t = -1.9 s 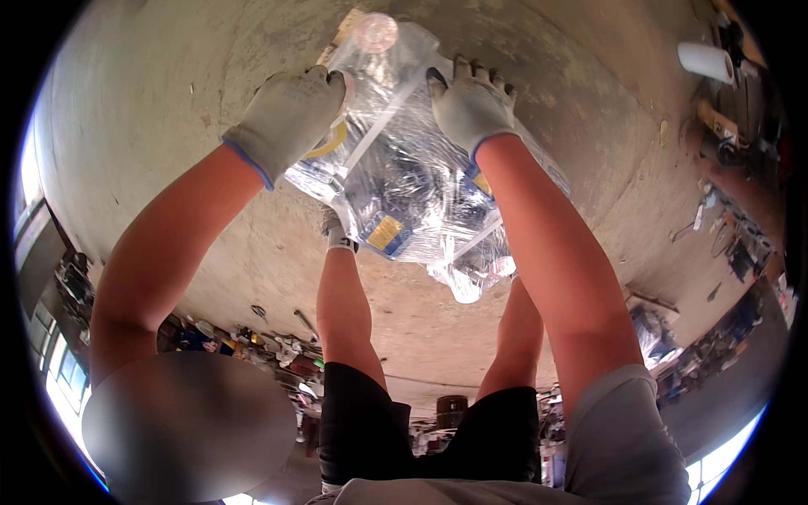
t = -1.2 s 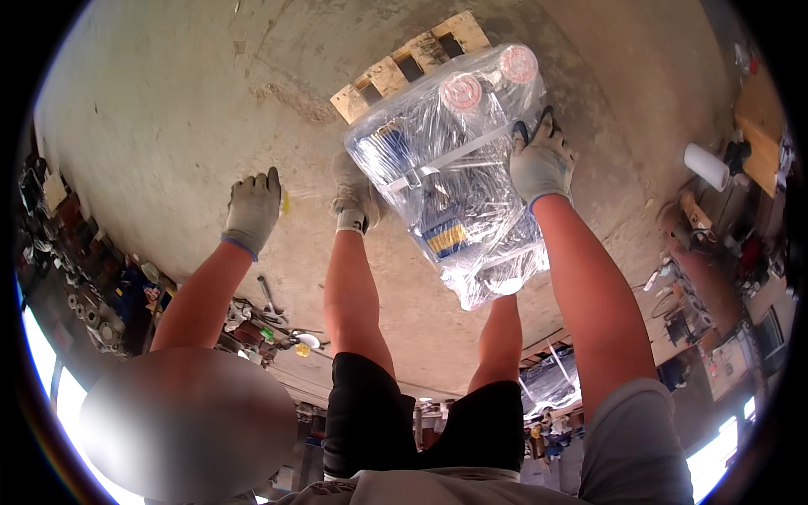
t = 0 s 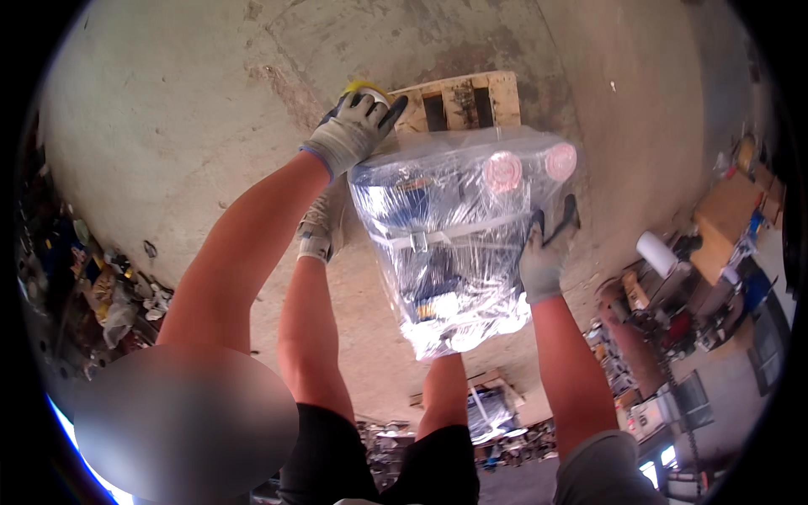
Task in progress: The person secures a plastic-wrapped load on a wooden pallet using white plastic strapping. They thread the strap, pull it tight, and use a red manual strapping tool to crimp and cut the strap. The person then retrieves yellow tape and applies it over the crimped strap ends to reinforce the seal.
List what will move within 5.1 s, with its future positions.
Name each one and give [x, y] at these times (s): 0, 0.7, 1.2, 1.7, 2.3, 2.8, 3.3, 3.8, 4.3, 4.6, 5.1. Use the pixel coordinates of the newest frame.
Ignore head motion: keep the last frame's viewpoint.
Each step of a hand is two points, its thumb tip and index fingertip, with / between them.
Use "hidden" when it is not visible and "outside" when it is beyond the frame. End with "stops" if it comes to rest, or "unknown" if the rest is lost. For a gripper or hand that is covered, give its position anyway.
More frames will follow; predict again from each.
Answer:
yellow tape roll: [365, 98] [394, 111] [423, 108] [471, 93] [601, 224] [547, 275] [493, 320] [420, 351] [399, 335] [388, 326] [370, 310]
left hand: [381, 129]/[409, 104] [385, 132]/[402, 114] [370, 107]/[367, 84] [377, 142]/[379, 114] [353, 155]/[359, 124] [383, 289]/[388, 236] [588, 230]/[603, 188] [559, 240]/[568, 196] [536, 244]/[558, 204] [486, 285]/[521, 253] [474, 267]/[520, 241]
right hand: [535, 216]/[573, 193] [410, 112]/[403, 105] [430, 95]/[424, 83] [469, 76]/[462, 66] [609, 215]/[600, 184] [562, 265]/[577, 225] [496, 334]/[524, 300] [414, 361]/[450, 337] [382, 326]/[419, 313] [379, 314]/[414, 302] [356, 317]/[393, 307]

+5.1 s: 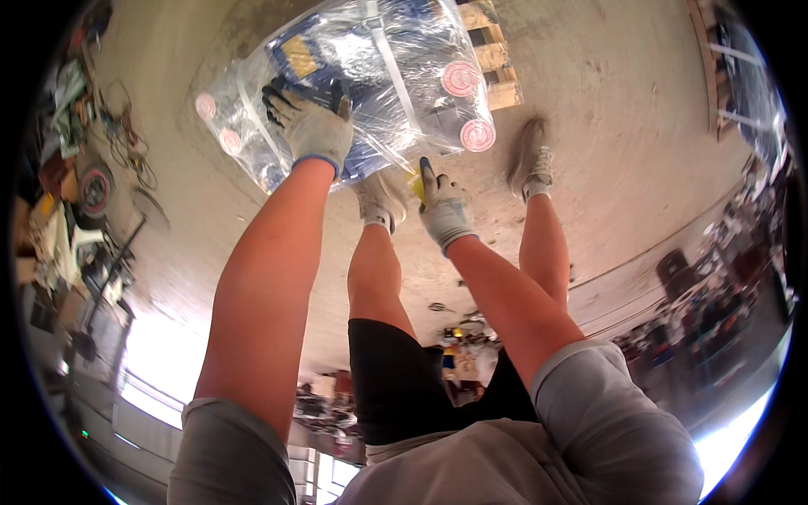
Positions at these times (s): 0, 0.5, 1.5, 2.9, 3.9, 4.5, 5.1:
yellow tape roll: [419, 187] [418, 179] [428, 155] hidden hidden [423, 127] [423, 127]
left hand: [340, 97]/[277, 88] [332, 94]/[269, 88] [327, 85]/[268, 80] [399, 132]/[396, 102] [397, 122]/[413, 100] [400, 116]/[403, 88] [399, 144]/[418, 107]
right hand: [426, 201]/[427, 159] [418, 196]/[429, 178] [430, 160]/[435, 154] [434, 103]/[446, 95] [394, 289]/[391, 288] [490, 278]/[488, 278] [548, 308]/[549, 301]

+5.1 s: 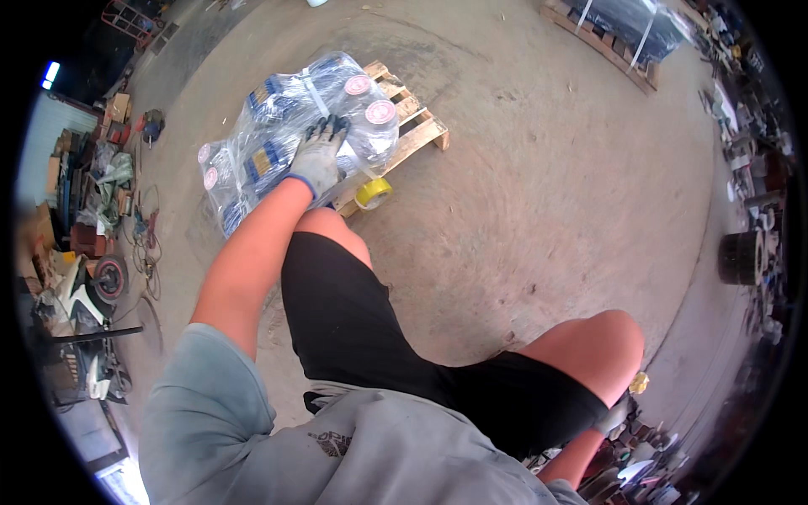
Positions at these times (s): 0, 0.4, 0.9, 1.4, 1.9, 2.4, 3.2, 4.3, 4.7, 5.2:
yellow tape roll: [372, 193] [373, 191] [375, 188] [392, 184] [383, 192] hidden hidden [420, 274] [412, 310] hidden
left hand: [337, 168]/[344, 122] [395, 150]/[372, 139] [383, 195]/[356, 191] [394, 189]/[376, 187] [393, 190]/[388, 191] [386, 200]/[391, 194] [390, 197]/[395, 192] [420, 247]/[414, 245] [424, 272]/[419, 266] [378, 316]/[378, 305]
right hand: [624, 387]/[621, 379] [690, 50]/[673, 37] [461, 172]/[450, 178] [411, 177]/[405, 183] [396, 189]/[390, 194] [382, 195]/[376, 192] [382, 188]/[393, 192] [392, 189]/[392, 194] [390, 169]/[379, 163] [375, 163]/[367, 160]

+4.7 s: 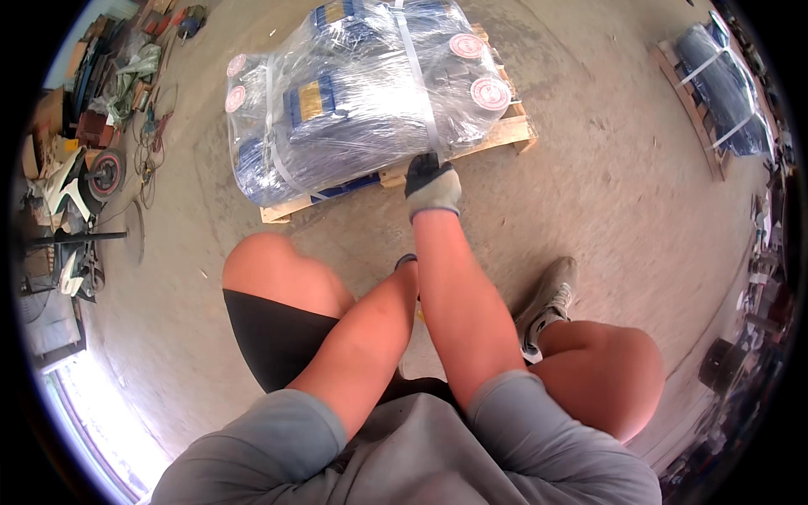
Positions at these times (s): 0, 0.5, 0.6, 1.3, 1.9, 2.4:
yellow tape roll: [419, 309] hidden hidden hidden [662, 414] hidden
left hand: [446, 276]/[442, 266] [391, 324]/[393, 308] [387, 330]/[391, 315] [462, 369]/[464, 358] [682, 319]/[655, 322] unknown
right hand: [453, 158]/[443, 146] [438, 145]/[430, 138] [440, 134]/[433, 129] [461, 203]/[457, 206] [656, 397]/[646, 402] unknown

